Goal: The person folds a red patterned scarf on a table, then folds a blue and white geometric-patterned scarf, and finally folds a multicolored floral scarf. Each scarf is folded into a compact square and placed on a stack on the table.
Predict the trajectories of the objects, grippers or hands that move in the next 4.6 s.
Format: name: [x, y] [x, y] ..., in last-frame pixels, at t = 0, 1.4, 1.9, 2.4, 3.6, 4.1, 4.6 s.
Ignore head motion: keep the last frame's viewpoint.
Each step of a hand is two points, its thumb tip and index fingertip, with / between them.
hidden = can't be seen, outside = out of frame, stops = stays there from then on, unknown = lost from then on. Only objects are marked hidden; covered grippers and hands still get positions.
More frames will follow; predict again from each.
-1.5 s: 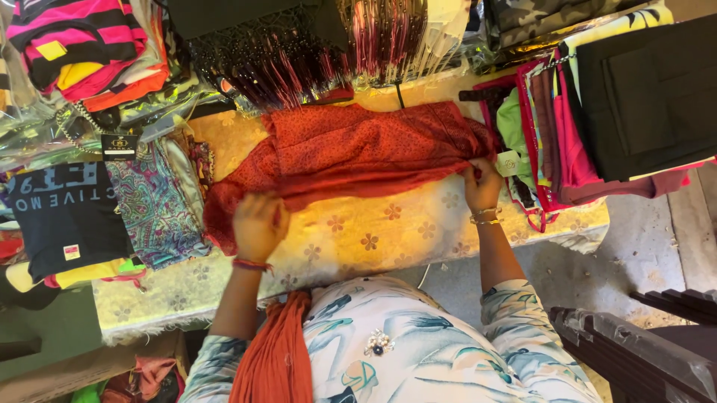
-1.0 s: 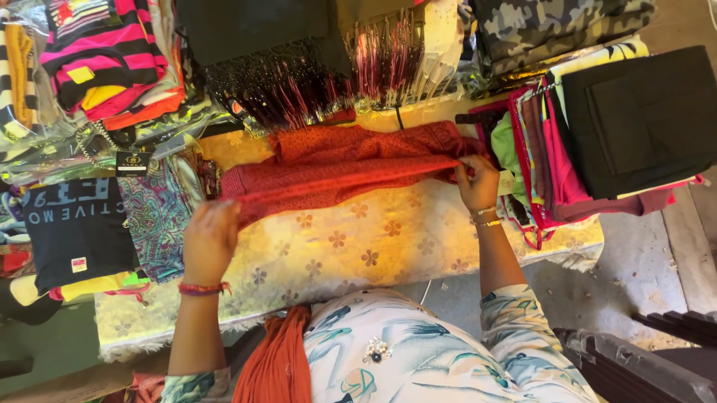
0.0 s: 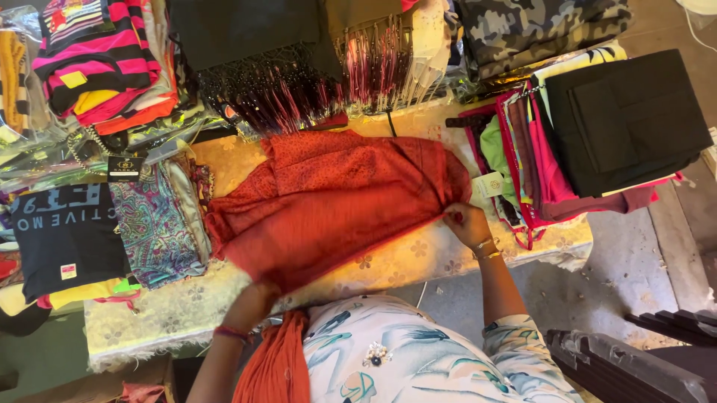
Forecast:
red patterned scarf: [336, 201] [334, 192] [319, 177] [305, 177] [308, 193] [305, 192] [285, 203]
left hand: [275, 289]/[278, 287] [290, 190]/[297, 180] [164, 249]/[165, 245] [182, 188]/[176, 187] [371, 251]/[362, 237] [357, 249]/[357, 240] [357, 277]/[358, 273]
right hand: [445, 213]/[448, 207] [463, 192]/[459, 153] [469, 204]/[470, 177] [484, 142]/[483, 134] [382, 238]/[372, 241] [380, 232]/[368, 225] [310, 189]/[302, 167]

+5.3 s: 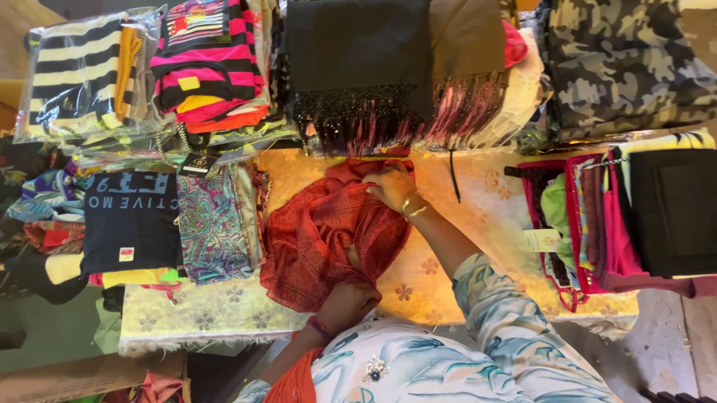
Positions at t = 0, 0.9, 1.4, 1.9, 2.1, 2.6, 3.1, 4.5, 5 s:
red patterned scarf: [330, 229] [408, 217] [407, 203] [376, 207] [373, 250] [383, 209] [382, 203] [359, 243] [367, 234]
left hand: [375, 303]/[376, 302] [339, 292]/[340, 285] [273, 233]/[269, 229] [295, 297]/[298, 293] [298, 295]/[299, 299] [269, 255]/[268, 250] [273, 232]/[275, 231] [298, 213]/[271, 205] [286, 209]/[271, 185]
right hand: [370, 192]/[366, 184] [534, 207]/[535, 200] [558, 197]/[547, 178] [502, 275]/[498, 273] [498, 282]/[488, 278] [540, 248]/[523, 230] [508, 218]/[495, 203] [444, 238]/[457, 230] [453, 243]/[449, 219]

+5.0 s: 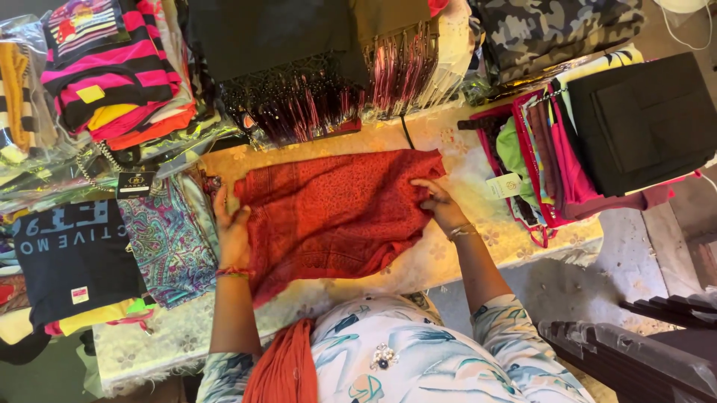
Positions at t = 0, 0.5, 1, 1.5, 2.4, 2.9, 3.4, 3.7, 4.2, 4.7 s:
red patterned scarf: [336, 215] [333, 147] [339, 226] [341, 225] [337, 224] [349, 219] [366, 205] [366, 247] [337, 211] [323, 208]
left hand: [247, 208]/[226, 187] [189, 185]/[191, 180] [256, 268]/[258, 261] [287, 280]/[268, 264] [331, 288]/[315, 259] [322, 285]/[327, 262] [259, 259]/[264, 238] [255, 301]/[264, 290] [239, 184]/[241, 182] [360, 225]/[357, 218]
right hand: [422, 205]/[414, 183] [469, 129]/[468, 114] [444, 221]/[440, 217] [434, 220]/[433, 203] [448, 233]/[434, 211] [465, 189]/[462, 176] [481, 198]/[477, 191] [497, 233]/[489, 228] [453, 160]/[451, 158] [366, 219]/[366, 220]

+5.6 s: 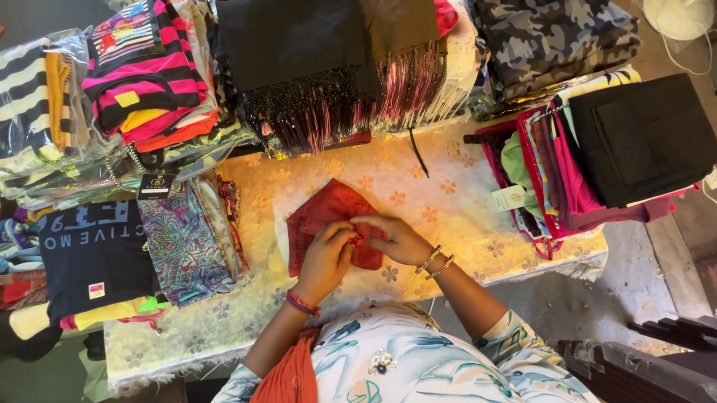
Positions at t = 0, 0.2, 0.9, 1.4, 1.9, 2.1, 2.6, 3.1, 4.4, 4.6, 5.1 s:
red patterned scarf: [330, 218] [334, 222] [324, 215] [343, 203] [353, 224] [348, 215] [349, 206] [346, 201] [362, 267] [363, 271] [358, 266]
left hand: [349, 246]/[356, 233] [358, 264]/[366, 258] [281, 208]/[289, 201] [317, 256]/[323, 251] [322, 261]/[326, 259] [302, 217]/[308, 214] [331, 233]/[314, 205] [336, 242]/[357, 221] [342, 266]/[344, 254] [351, 275]/[348, 257] [347, 271]/[336, 235]
right hand: [369, 241]/[352, 216] [369, 258]/[347, 234] [382, 188]/[380, 165] [403, 228]/[401, 219] [404, 243]/[401, 232] [385, 197]/[385, 187] [387, 220]/[383, 190] [392, 197]/[391, 190] [373, 271]/[367, 260] [369, 273]/[364, 265] [368, 263]/[360, 251]

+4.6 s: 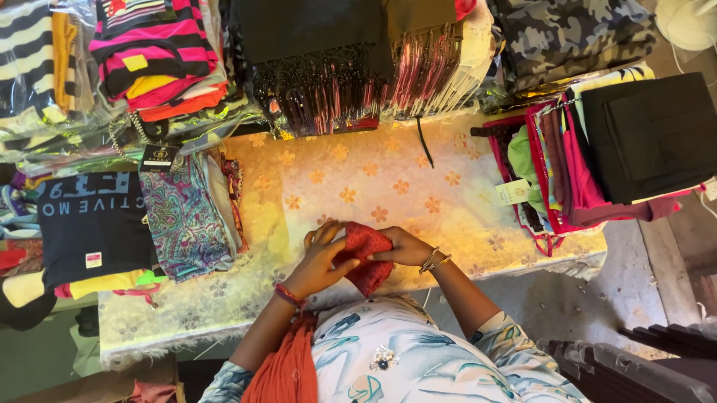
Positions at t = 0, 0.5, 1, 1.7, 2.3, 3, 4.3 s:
red patterned scarf: [365, 257] [360, 252] [231, 226] [158, 207] [183, 213] stops
left hand: [353, 260]/[350, 243] [348, 257]/[339, 220] [229, 231]/[183, 198] [189, 218]/[126, 239] [163, 233]/[121, 244] [202, 189]/[176, 178] [109, 279]/[100, 271]
right hand: [371, 260]/[365, 251] [370, 250]/[362, 237] [418, 227]/[417, 208] [418, 224]/[418, 205] stops

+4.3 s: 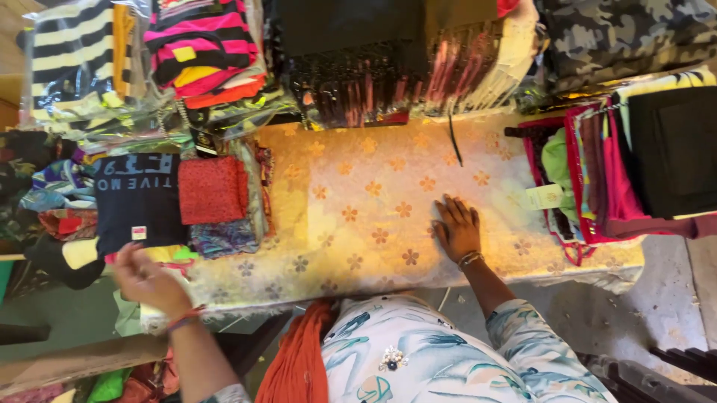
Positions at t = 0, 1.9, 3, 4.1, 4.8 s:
blue and white geometric scarf: [43, 200] outside [373, 181] [357, 210] [377, 182]
left hand: [146, 252]/[139, 245] outside [406, 230]/[407, 228] [418, 218]/[413, 217] [410, 236]/[412, 221]
right hand: [437, 225]/[439, 203] [433, 242]/[448, 224] [396, 238]/[404, 199] [397, 238]/[393, 225] [435, 222]/[433, 211]

